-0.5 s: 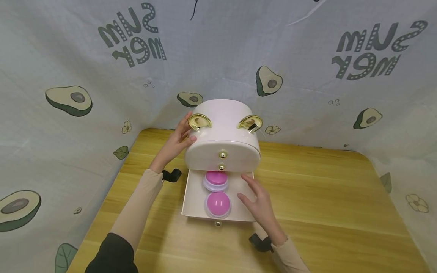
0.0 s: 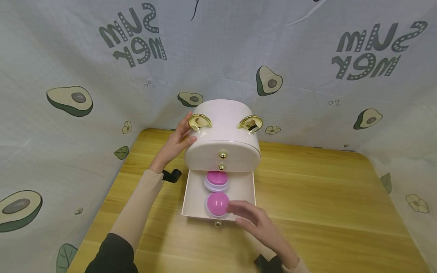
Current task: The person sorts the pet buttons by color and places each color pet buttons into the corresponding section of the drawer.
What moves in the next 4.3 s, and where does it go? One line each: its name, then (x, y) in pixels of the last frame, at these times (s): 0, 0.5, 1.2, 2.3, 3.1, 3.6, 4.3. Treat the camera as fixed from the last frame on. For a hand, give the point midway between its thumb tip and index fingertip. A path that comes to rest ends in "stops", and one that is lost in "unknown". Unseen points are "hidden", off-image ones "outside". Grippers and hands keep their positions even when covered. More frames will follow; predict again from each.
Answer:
white drawer with gold knob: (218, 200) (218, 200) (219, 200) (220, 194) (219, 188) stops
left hand: (200, 125) (200, 125) (199, 126) (199, 127) (200, 126) (199, 127) (210, 125)
right hand: (240, 213) (229, 238) (226, 233) (226, 220) (225, 206) stops

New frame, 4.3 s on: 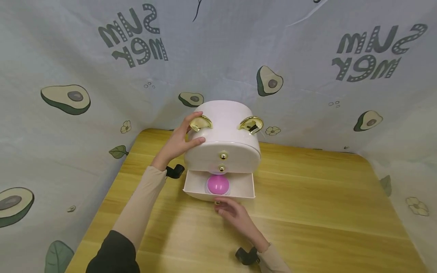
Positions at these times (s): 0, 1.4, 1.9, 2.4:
white drawer with gold knob: (218, 188) (218, 171) stops
right hand: (224, 207) (222, 179) (222, 176) (222, 174)

